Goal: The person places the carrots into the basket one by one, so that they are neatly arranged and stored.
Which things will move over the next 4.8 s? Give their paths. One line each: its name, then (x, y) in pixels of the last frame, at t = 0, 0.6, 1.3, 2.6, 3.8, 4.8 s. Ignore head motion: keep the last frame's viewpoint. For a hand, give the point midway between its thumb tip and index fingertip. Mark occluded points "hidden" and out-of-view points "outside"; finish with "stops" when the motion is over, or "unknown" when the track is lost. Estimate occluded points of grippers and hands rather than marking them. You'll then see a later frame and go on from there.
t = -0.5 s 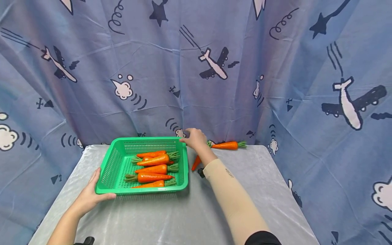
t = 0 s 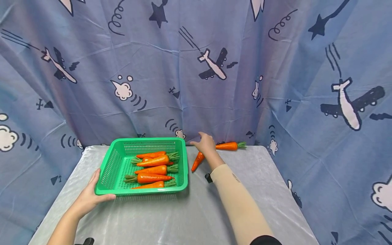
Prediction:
orange carrot with green top: (199, 159) (199, 158) (200, 159) (194, 141) (167, 140) (151, 160)
right hand: (201, 137) (209, 146) (210, 151) (199, 132) (171, 133) (154, 158)

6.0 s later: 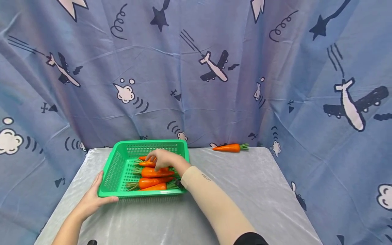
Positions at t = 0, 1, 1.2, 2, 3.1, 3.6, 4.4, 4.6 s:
orange carrot with green top: (229, 148) (229, 148) (229, 148) (229, 148) (227, 149) (226, 154) (214, 142) (210, 142)
right hand: (158, 166) (176, 148) (187, 144) (218, 142) (237, 150) (234, 154) (222, 143) (217, 142)

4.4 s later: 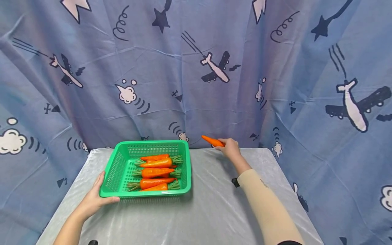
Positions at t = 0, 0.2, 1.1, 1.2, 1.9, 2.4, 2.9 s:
orange carrot with green top: (216, 142) (211, 143) (182, 145) (177, 147) (153, 154) (151, 161) (157, 165)
right hand: (223, 143) (218, 143) (191, 146) (187, 148) (162, 156) (162, 163) (170, 165)

